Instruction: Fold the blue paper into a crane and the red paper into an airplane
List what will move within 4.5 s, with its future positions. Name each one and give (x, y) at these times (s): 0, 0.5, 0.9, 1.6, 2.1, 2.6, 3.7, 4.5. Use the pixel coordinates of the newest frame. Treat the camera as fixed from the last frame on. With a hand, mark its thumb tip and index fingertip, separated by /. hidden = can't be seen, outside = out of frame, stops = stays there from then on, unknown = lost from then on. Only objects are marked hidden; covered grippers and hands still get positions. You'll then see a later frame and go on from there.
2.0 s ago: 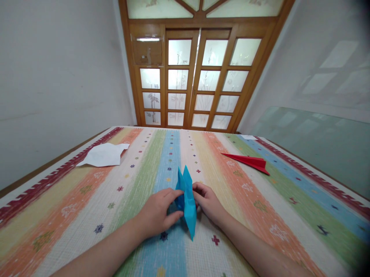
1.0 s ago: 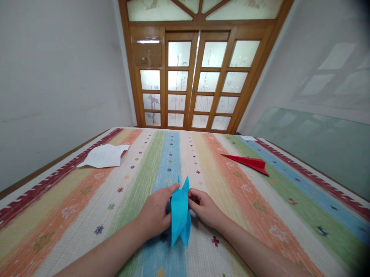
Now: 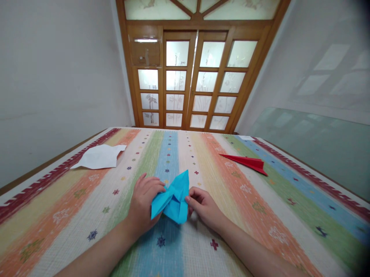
blue origami paper: (173, 200) (179, 201) (179, 202) (175, 193) (173, 192) (174, 192) (164, 187) (159, 182)
left hand: (162, 201)/(166, 193) (171, 212)/(180, 203) (170, 212)/(180, 201) (159, 189)/(163, 179) (154, 187)/(161, 179) (151, 184)/(158, 183) (149, 172)/(149, 182) (137, 169)/(144, 171)
right hand: (186, 197)/(189, 202) (189, 191)/(191, 197) (189, 192)/(191, 198) (190, 191)/(194, 196) (192, 187)/(195, 194) (194, 186)/(196, 192) (191, 187)/(194, 174) (187, 203)/(180, 197)

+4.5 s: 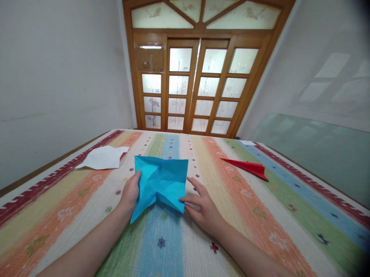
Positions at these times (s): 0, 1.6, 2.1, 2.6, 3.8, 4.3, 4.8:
blue origami paper: (161, 184) (161, 186) (159, 182) (158, 181) (116, 147) (102, 158) (99, 158)
right hand: (187, 205)/(180, 199) (183, 214)/(180, 210) (189, 202)/(187, 204) (193, 198)/(190, 198) (196, 190)/(195, 191) (194, 191)/(193, 193) (194, 192)/(193, 195)

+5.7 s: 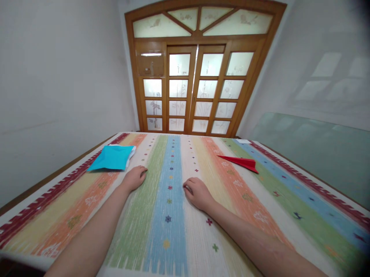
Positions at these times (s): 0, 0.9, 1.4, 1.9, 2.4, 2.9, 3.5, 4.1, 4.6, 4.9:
red paper airplane: (242, 162) (242, 162) (242, 162) (241, 162) (238, 163) (230, 162) (225, 168) (223, 173) stops
right hand: (187, 190)/(184, 190) (216, 178)/(221, 170) (230, 166)/(236, 161) (234, 162)/(238, 158) (235, 164)/(235, 162) (234, 165)/(230, 164) (231, 173)/(224, 171) (229, 180)/(224, 178) stops

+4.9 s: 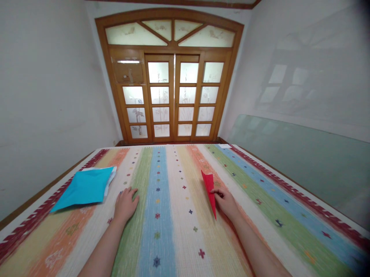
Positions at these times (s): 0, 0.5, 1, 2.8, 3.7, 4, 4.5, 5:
red paper airplane: (209, 189) (207, 188) (204, 184) (197, 206) (179, 233) (174, 228) (173, 226) (173, 223)
left hand: (137, 195)/(136, 190) (139, 193)/(141, 191) (138, 191)/(140, 190) (150, 203)/(151, 199) (177, 229)/(176, 205) (174, 219)/(173, 203) (175, 217)/(175, 202) (175, 214)/(175, 199)
right hand: (216, 195)/(211, 194) (212, 194)/(209, 193) (213, 189)/(212, 190) (203, 194)/(203, 195) (186, 213)/(179, 208) (181, 222)/(181, 198) (180, 217)/(183, 194) (179, 214)/(182, 191)

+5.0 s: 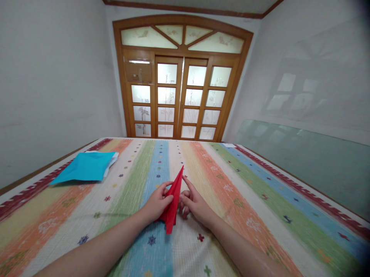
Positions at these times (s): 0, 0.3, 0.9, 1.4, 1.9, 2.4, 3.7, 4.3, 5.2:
left hand: (175, 196)/(175, 184) (174, 196)/(174, 183) (176, 194)/(176, 185) (167, 191)/(172, 186) (168, 192)/(168, 181) (170, 199)/(174, 188) (164, 194)/(167, 183) (161, 198)/(168, 184) (163, 187)/(162, 179)
right hand: (180, 195)/(184, 176) (180, 197)/(182, 178) (176, 191)/(177, 194) (186, 187)/(187, 192) (186, 189)/(185, 189) (177, 203)/(175, 191) (183, 207)/(178, 194) (186, 201)/(181, 185) (186, 207)/(176, 190)

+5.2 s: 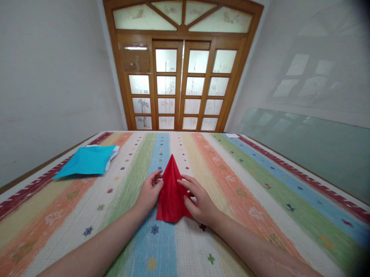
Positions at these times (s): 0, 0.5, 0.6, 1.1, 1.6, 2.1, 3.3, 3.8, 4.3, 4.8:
red paper airplane: (172, 194) (171, 195) (172, 196) (172, 196) (170, 195) (173, 194) (175, 201) (179, 202) (174, 203) (176, 201)
left hand: (164, 179)/(163, 171) (165, 179)/(162, 175) (166, 180)/(163, 176) (164, 179)/(164, 181) (152, 173)/(153, 175) (155, 173)/(155, 173) (163, 178)/(161, 179) (158, 174)/(157, 174) (154, 171)/(151, 171) (154, 179)/(154, 178)
right hand: (188, 198)/(177, 182) (189, 197)/(177, 183) (189, 196)/(177, 184) (187, 194)/(177, 186) (184, 192)/(181, 186) (189, 188)/(185, 175) (184, 187)/(181, 184) (195, 179)/(193, 182) (197, 174)/(198, 175) (198, 179)/(196, 180)

